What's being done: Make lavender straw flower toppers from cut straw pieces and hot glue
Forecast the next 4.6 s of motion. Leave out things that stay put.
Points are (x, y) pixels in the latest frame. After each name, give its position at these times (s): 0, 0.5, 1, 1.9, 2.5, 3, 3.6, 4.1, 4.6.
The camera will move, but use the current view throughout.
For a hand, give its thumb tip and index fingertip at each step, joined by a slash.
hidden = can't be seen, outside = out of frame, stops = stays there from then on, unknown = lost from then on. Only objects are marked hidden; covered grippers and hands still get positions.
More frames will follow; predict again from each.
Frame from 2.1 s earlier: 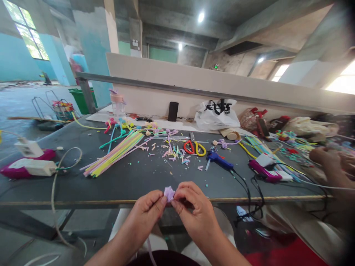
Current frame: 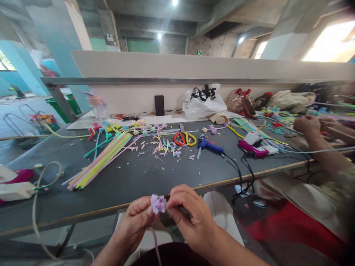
lavender flower with long stem: (159, 205) (161, 203) (161, 200) (153, 216) (159, 236) (162, 241) (157, 229) (160, 237) (162, 240)
left hand: (156, 210)/(159, 209) (160, 207)/(163, 210) (159, 206)/(163, 212) (152, 218)/(154, 225) (154, 234)/(142, 244) (157, 237)/(147, 250) (156, 229)/(146, 240) (157, 234)/(146, 245) (159, 236)/(149, 248)
right hand: (170, 206)/(167, 210) (170, 209)/(165, 214) (167, 209)/(163, 211) (173, 205)/(167, 201) (166, 227)/(159, 225) (170, 227)/(159, 233) (172, 224)/(166, 228) (170, 228)/(164, 232) (169, 239)/(170, 243)

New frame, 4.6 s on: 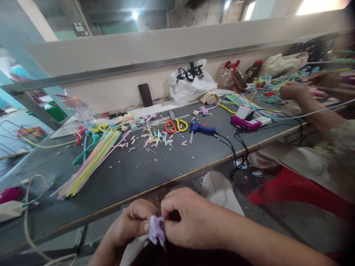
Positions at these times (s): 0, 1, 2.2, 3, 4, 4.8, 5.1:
lavender flower with long stem: (157, 230) (162, 202) (154, 200) (155, 198) (156, 209) (149, 115) (150, 118)
left hand: (152, 228)/(146, 240) (159, 205)/(153, 219) (152, 205)/(154, 211) (156, 202)/(159, 199) (153, 214)/(154, 219) (148, 115)/(146, 123) (151, 120)/(146, 127)
right hand: (164, 228)/(166, 231) (165, 205)/(166, 207) (174, 190)/(172, 193) (162, 204)/(160, 211) (169, 197)/(161, 195) (147, 125)/(145, 112) (149, 118)/(149, 117)

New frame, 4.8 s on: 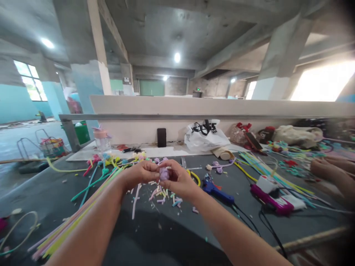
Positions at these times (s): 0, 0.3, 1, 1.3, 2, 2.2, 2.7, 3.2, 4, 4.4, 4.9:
lavender flower with long stem: (164, 174) (163, 173) (168, 176) (169, 178) (166, 170) (164, 169) (166, 170) (167, 172) (164, 174) (165, 177) (167, 182)
left hand: (164, 177)/(160, 183) (163, 174)/(157, 180) (164, 180)/(165, 182) (163, 182)/(163, 186) (165, 174)/(164, 178) (163, 173)/(162, 178) (166, 175)/(166, 179) (168, 175)/(168, 181) (165, 175)/(166, 179) (165, 179)/(168, 183) (166, 182)/(168, 188)
right hand: (159, 185)/(160, 169) (162, 173)/(162, 170) (167, 173)/(169, 174) (168, 173)/(170, 175) (174, 167)/(171, 170) (171, 169)/(170, 170) (170, 170)/(170, 168) (169, 172)/(169, 173) (175, 167)/(173, 167) (170, 174)/(168, 173) (168, 179)/(167, 177)

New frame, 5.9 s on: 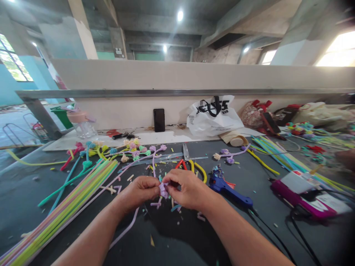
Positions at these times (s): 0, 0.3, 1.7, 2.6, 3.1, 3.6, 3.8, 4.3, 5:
lavender flower with long stem: (164, 190) (165, 191) (162, 171) (165, 179) (164, 173) (161, 173) (161, 174) (163, 174) (163, 177)
left hand: (163, 189)/(152, 199) (163, 189)/(153, 199) (157, 176)/(158, 184) (162, 181)/(161, 188) (166, 176)/(162, 184) (160, 176)/(157, 184) (159, 176)/(157, 185) (164, 176)/(160, 187) (163, 173)/(164, 186)
right hand: (171, 187)/(163, 188) (171, 186)/(164, 187) (166, 169)/(166, 173) (160, 181)/(158, 175) (164, 172)/(162, 171) (171, 166)/(162, 166) (171, 167)/(162, 166) (163, 172)/(160, 169) (163, 174)/(160, 173)

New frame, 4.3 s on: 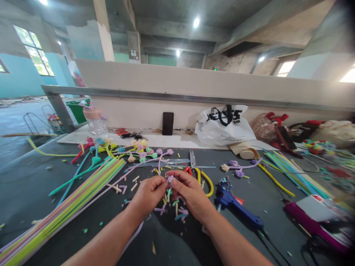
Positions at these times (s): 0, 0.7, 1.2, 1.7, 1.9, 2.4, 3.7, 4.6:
lavender flower with long stem: (170, 180) (170, 184) (170, 187) (168, 176) (168, 176) (170, 180) (168, 207) (173, 183)
left hand: (171, 183)/(166, 193) (171, 179)/(170, 193) (170, 185)/(169, 197) (166, 179)/(163, 189) (166, 180)/(163, 192) (168, 185)/(165, 197) (171, 213)/(164, 217) (172, 186)/(171, 187)
right hand: (171, 179)/(168, 175) (171, 181)/(168, 179) (170, 186)/(167, 184) (178, 182)/(180, 175) (174, 186)/(173, 180) (173, 183)/(174, 187) (179, 203)/(164, 192) (170, 181)/(169, 180)

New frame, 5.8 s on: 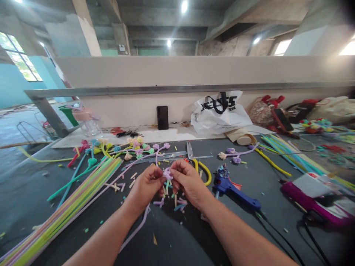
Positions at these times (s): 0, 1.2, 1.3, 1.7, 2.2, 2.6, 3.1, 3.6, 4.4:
right hand: (169, 170)/(173, 171) (170, 174)/(172, 167) (172, 176)/(172, 168) (167, 173)/(170, 172) (166, 180)/(166, 169) (165, 175)/(166, 172) (168, 175)/(169, 174) (166, 178)/(166, 172) (168, 174)/(171, 181)

